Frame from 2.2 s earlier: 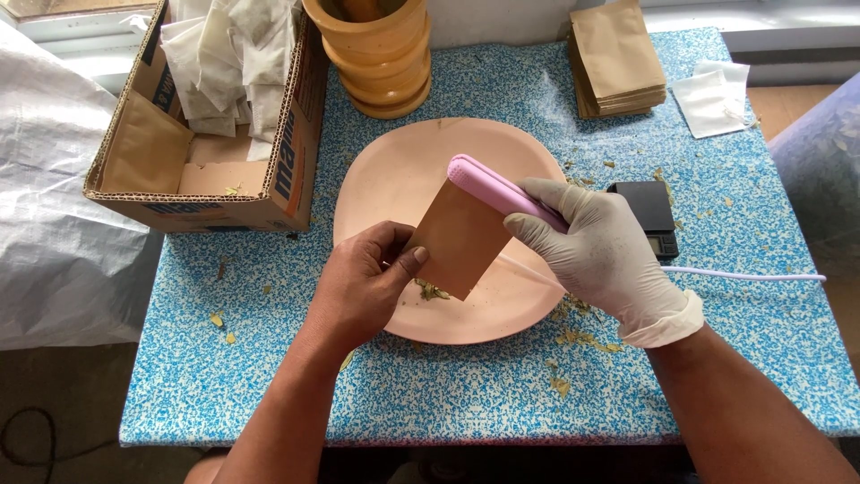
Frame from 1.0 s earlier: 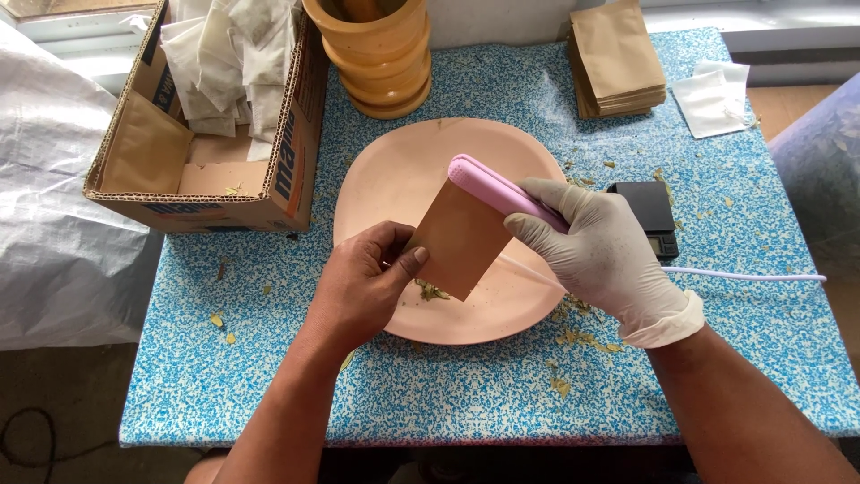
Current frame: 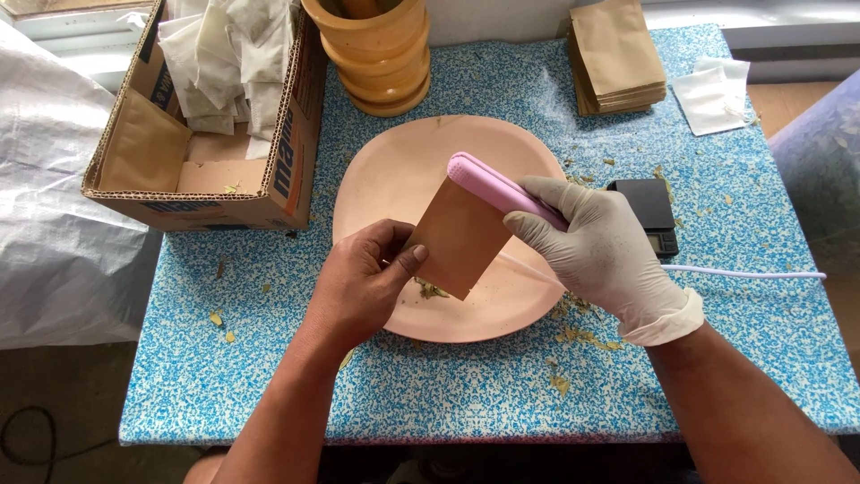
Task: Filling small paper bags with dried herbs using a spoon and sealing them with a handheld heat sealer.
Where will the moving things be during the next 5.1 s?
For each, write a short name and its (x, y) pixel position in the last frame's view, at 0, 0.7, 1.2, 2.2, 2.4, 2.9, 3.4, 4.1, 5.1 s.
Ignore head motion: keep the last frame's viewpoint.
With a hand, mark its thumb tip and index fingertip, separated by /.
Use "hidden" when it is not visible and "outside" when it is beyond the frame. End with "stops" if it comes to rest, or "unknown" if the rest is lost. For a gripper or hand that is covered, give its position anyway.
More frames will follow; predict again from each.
pink handheld heat sealer: (508, 194) (507, 193) (506, 193) (505, 194) (506, 195) (505, 195) (505, 197) (505, 197) (720, 155)
right hand: (509, 219)/(509, 197) (509, 218)/(508, 198) (509, 219)/(509, 194) (508, 222)/(507, 197) (507, 221)/(505, 195) (506, 220)/(504, 198) (508, 222)/(506, 198) (507, 223)/(504, 192) (706, 171)/(736, 178)

